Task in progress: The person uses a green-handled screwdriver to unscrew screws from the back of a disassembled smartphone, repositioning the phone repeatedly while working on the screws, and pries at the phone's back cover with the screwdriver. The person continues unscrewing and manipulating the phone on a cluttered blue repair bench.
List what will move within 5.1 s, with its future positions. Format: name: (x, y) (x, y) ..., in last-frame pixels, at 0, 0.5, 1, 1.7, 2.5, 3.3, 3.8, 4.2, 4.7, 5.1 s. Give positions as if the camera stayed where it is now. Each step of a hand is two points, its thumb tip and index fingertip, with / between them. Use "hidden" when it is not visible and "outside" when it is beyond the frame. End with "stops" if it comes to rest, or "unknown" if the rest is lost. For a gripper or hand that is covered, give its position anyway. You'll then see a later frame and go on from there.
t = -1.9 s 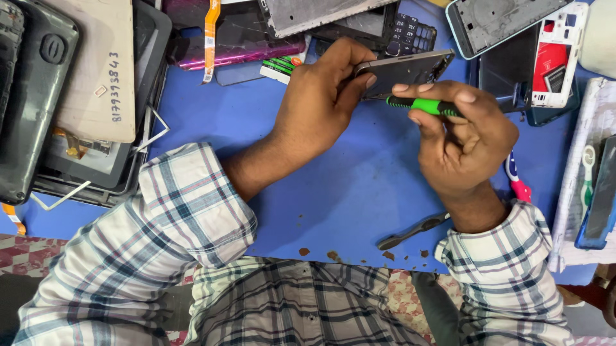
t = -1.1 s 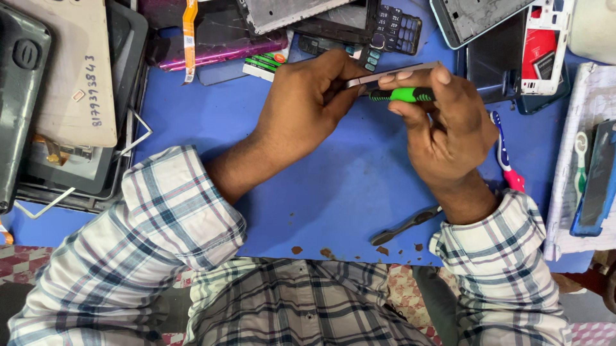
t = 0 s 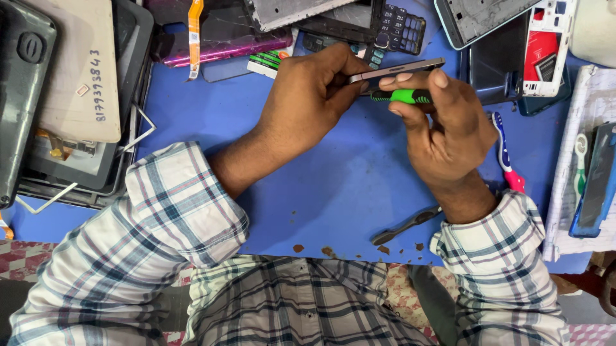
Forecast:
disassembled smartphone: (395, 75) (397, 76) (398, 76) (416, 77) (415, 67) (424, 49) (408, 60) (403, 61) (400, 58) (398, 57)
green-handled screwdriver: (403, 96) (403, 98) (401, 100) (421, 99) (491, 75) (493, 69) (424, 79) (416, 79) (410, 78) (411, 76)
left hand: (363, 84)/(356, 77) (365, 83)/(361, 76) (366, 83)/(361, 76) (389, 84)/(383, 78) (387, 74)/(387, 65) (392, 63)/(394, 48) (380, 71)/(380, 63) (375, 72)/(374, 63) (372, 70)/(371, 61) (370, 69)/(369, 60)
right hand: (392, 107)/(432, 68) (393, 108)/(435, 74) (391, 108)/(424, 80) (414, 106)/(444, 84) (495, 78)/(544, 64) (498, 68)/(540, 58) (423, 90)/(458, 53) (412, 90)/(443, 54) (405, 88)/(435, 51) (407, 85)/(437, 49)

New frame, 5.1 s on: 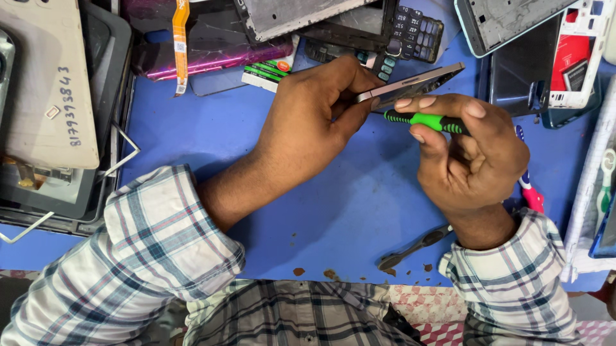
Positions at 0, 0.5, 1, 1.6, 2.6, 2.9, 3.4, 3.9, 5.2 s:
green-handled screwdriver: (426, 120) (424, 123) (427, 122) (423, 122) (423, 126) (423, 123) (420, 130) (419, 132) (424, 131)
right hand: (419, 127)/(467, 93) (416, 131)/(466, 97) (421, 130)/(471, 93) (418, 127)/(466, 94) (419, 132)/(463, 102) (419, 129)/(463, 99) (415, 137)/(457, 108) stops

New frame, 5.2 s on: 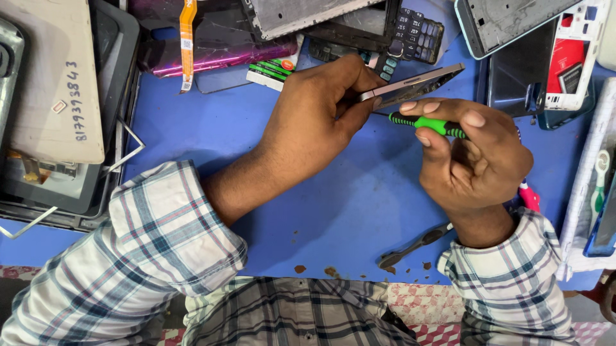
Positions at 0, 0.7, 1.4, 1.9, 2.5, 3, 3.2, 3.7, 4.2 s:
right hand: (422, 131)/(465, 104) (419, 132)/(461, 105) (425, 133)/(467, 106) (428, 127)/(470, 97) (435, 131)/(479, 102) (429, 134)/(474, 102) (429, 133)/(474, 101) (425, 137)/(465, 112) (421, 137)/(459, 117)

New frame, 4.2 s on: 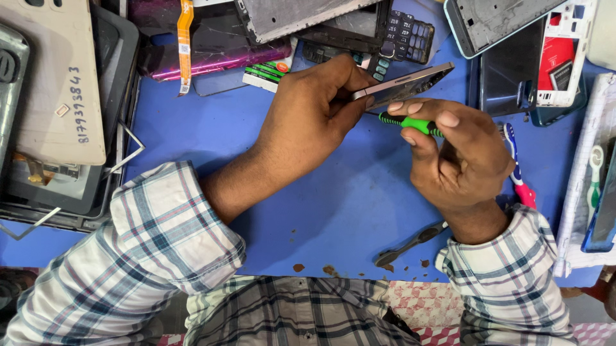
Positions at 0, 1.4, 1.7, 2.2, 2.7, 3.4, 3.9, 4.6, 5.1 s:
green-handled screwdriver: (415, 125) (387, 134) (385, 135) (419, 126) (415, 140) (425, 130) (423, 124) (425, 129) (419, 131)
left hand: (367, 99)/(362, 90) (365, 100)/(356, 91) (363, 101)/(354, 92) (368, 104)/(359, 96) (369, 107)/(361, 99) (365, 108)/(353, 101) stops
right hand: (407, 131)/(439, 109) (371, 137)/(376, 139) (368, 136)/(377, 139) (402, 126)/(441, 109) (396, 142)/(431, 126) (404, 128)/(450, 106) (403, 128)/(453, 97) (405, 130)/(459, 99) (398, 133)/(443, 111)

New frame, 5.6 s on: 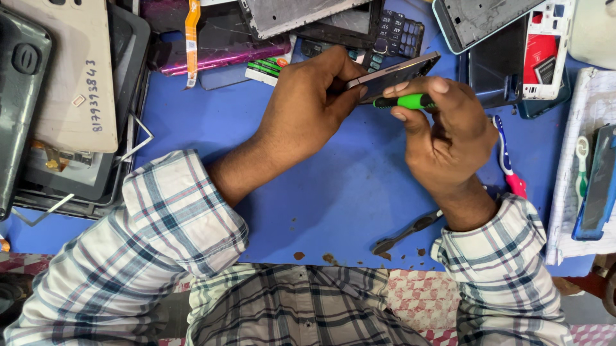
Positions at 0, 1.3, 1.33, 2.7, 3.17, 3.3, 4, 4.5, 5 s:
green-handled screwdriver: (410, 101) (405, 101) (405, 101) (412, 100) (405, 105) (402, 104) stops
right hand: (395, 108)/(436, 75) (389, 107)/(425, 76) (389, 106)/(424, 76) (404, 99)/(437, 66) (398, 108)/(434, 73) (396, 108)/(432, 74) (393, 107)/(425, 75) stops

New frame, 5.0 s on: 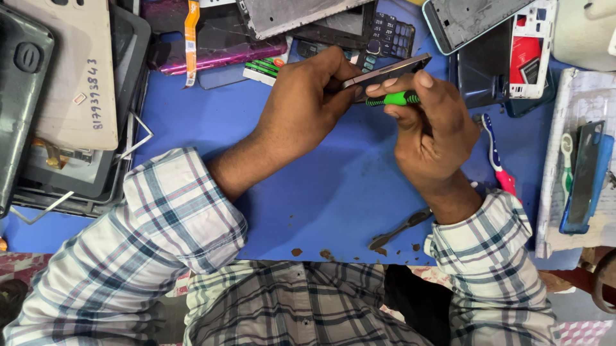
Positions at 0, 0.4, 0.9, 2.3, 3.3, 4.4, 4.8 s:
green-handled screwdriver: (396, 98) (396, 98) (400, 98) (397, 93) (395, 94) (408, 91) (399, 95)
right hand: (389, 101)/(418, 71) (390, 99)/(418, 72) (392, 101)/(419, 75) (377, 102)/(415, 73) (376, 100)/(410, 74) (391, 97)/(423, 64) (386, 101)/(410, 78)

